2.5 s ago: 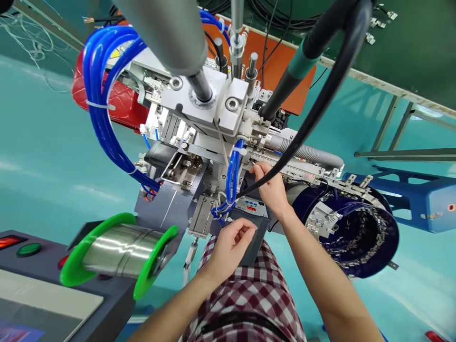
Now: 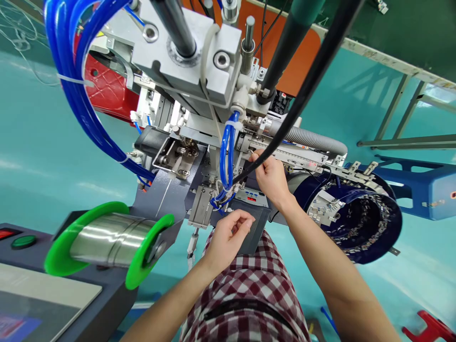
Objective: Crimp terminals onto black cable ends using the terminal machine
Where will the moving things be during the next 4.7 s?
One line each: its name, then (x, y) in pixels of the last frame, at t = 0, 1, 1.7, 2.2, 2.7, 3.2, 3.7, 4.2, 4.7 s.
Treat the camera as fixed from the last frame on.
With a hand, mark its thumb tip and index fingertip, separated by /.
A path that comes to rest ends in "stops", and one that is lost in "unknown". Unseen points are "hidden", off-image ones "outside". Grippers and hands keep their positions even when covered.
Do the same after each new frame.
small silver hex key: (252, 152) (253, 153) (253, 153) (252, 154) (263, 157) (275, 161) (295, 198) (314, 213) (320, 214)
left hand: (251, 219)/(254, 223) (250, 220)/(253, 223) (249, 221)/(251, 224) (252, 224)/(254, 227) (246, 221)/(248, 227) (252, 168)/(251, 166) (246, 154)/(246, 148) (250, 153)/(245, 148) (244, 154)/(242, 147)

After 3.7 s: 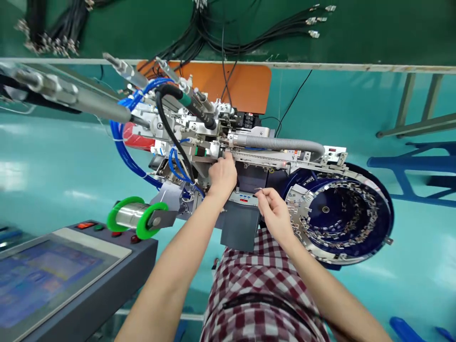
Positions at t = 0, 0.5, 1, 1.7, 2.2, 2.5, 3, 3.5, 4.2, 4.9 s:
small silver hex key: (259, 190) (273, 201) (281, 202) (282, 202) (280, 204) (283, 203) (283, 205) (283, 206) (282, 205) (277, 202)
right hand: (259, 194)/(256, 198) (276, 206)/(271, 209) (283, 208)/(279, 210) (282, 209)/(279, 212) (281, 212)/(277, 213) (285, 211)/(280, 213) (284, 213)/(279, 215) (285, 214)/(281, 216) (285, 212)/(280, 215) (285, 207)/(274, 211)

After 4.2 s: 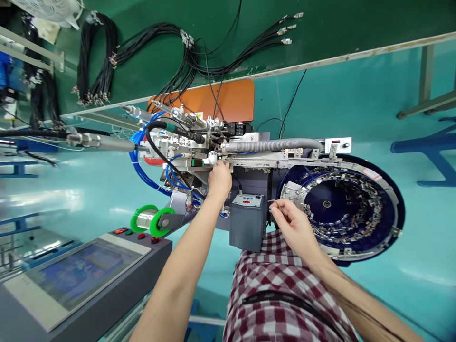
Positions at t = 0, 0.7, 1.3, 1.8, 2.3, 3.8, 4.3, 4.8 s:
small silver hex key: (272, 201) (265, 199) (238, 198) (225, 167) (227, 169) hidden (226, 168) (230, 167)
left hand: (227, 164)/(224, 166) (225, 168)/(228, 164) (233, 201)/(239, 198) (236, 221)/(242, 225) (235, 221)/(240, 226) (234, 223)/(238, 227) stops
right hand: (274, 208)/(272, 212) (271, 203)/(264, 208) (243, 200)/(242, 209) (224, 168)/(227, 175) (229, 171)/(228, 177) unknown

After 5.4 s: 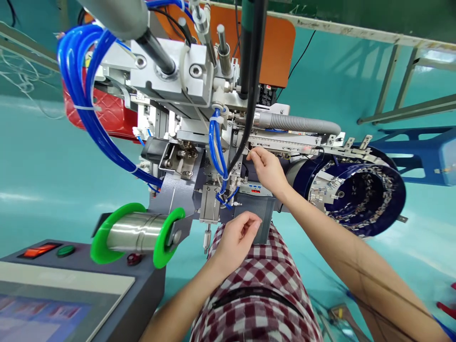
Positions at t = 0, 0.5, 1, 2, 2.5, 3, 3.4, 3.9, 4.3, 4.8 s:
small silver hex key: (249, 149) (270, 141) (308, 195) outside outside outside outside outside hidden hidden
left hand: (259, 221)/(261, 225) (260, 213)/(263, 204) (259, 159)/(250, 142) unknown
right hand: (252, 153)/(249, 162) (274, 145)/(267, 157) (324, 202)/(304, 209) outside outside outside outside outside outside unknown

